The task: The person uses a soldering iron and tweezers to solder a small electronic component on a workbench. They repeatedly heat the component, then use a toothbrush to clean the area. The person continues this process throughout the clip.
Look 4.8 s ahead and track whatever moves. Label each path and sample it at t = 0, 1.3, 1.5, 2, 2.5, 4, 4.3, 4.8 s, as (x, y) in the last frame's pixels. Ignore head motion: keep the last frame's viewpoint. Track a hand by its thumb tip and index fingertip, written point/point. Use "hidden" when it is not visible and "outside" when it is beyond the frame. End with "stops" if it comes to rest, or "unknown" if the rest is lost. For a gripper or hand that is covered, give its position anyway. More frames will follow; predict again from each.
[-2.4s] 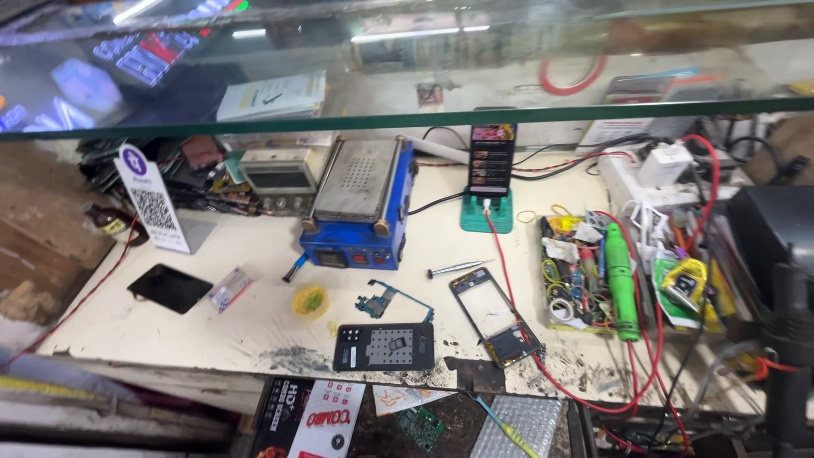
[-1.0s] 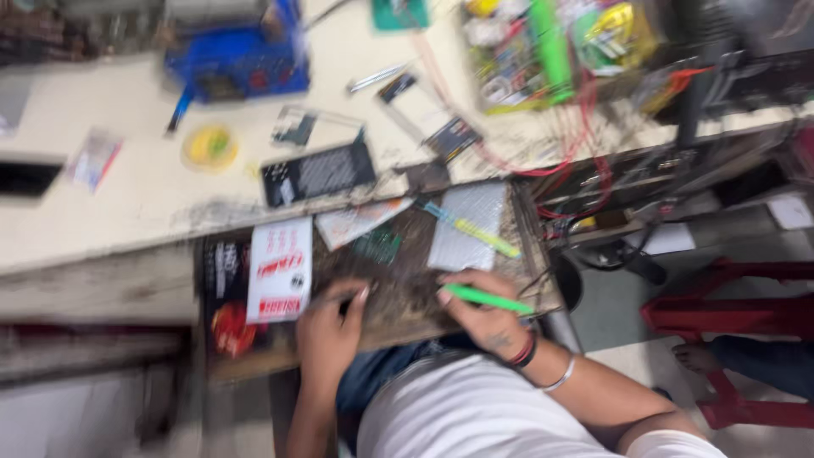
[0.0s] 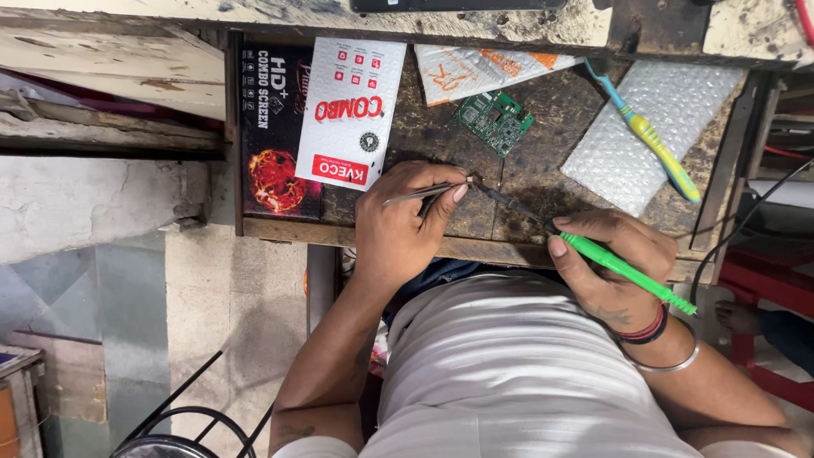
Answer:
green-handled soldering iron: (591, 251) (579, 246) (579, 246) (581, 249) (575, 249) (568, 247) stops
right hand: (553, 236)/(567, 224) (543, 232)/(559, 218) (545, 233)/(559, 219) (546, 236)/(560, 222) (540, 237)/(555, 224) (536, 234)/(550, 220) stops

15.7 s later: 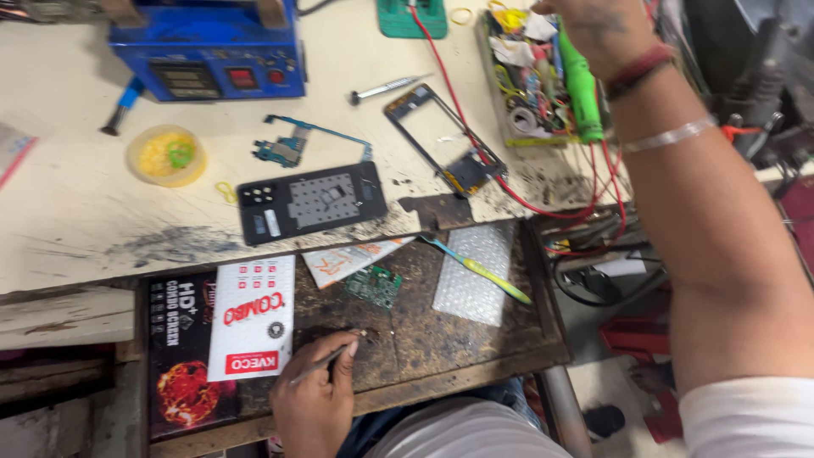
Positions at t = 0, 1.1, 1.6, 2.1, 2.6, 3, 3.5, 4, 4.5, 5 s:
green-handled soldering iron: hidden hidden hidden hidden hidden outside outside (506, 324) (477, 334) (481, 345)
metal tweezers: (322, 363) (337, 355) (337, 355) (329, 352) (309, 349) (302, 338) (301, 341) (312, 349) (314, 353) (321, 359)
left hand: (352, 343)/(347, 336) (358, 342)/(354, 335) (358, 342)/(353, 335) (351, 338)/(349, 331) (342, 339)/(338, 329) (332, 320)/(330, 315) (334, 326)/(332, 318) (344, 337)/(340, 330) (347, 337)/(341, 331) (349, 346)/(348, 341)
right hand: (563, 17)/(553, 15) outside outside unknown

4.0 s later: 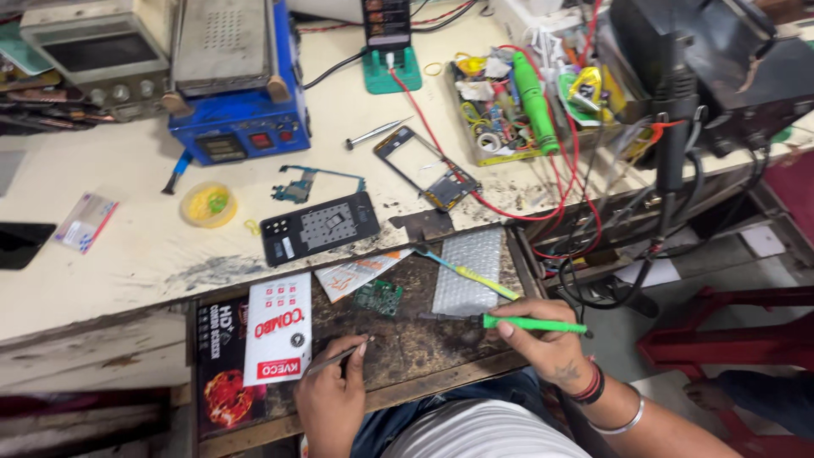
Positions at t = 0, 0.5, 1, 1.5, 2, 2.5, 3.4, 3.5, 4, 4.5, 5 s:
green-handled soldering iron: (502, 322) (477, 333) (481, 343) (481, 353) (467, 358) stops
metal tweezers: (333, 359) (335, 361) (340, 364) (342, 370) stops
right hand: (503, 326)/(495, 315) (474, 339)/(468, 322) (478, 350)/(474, 330) (477, 353)/(473, 337) (461, 357)/(458, 343) stops

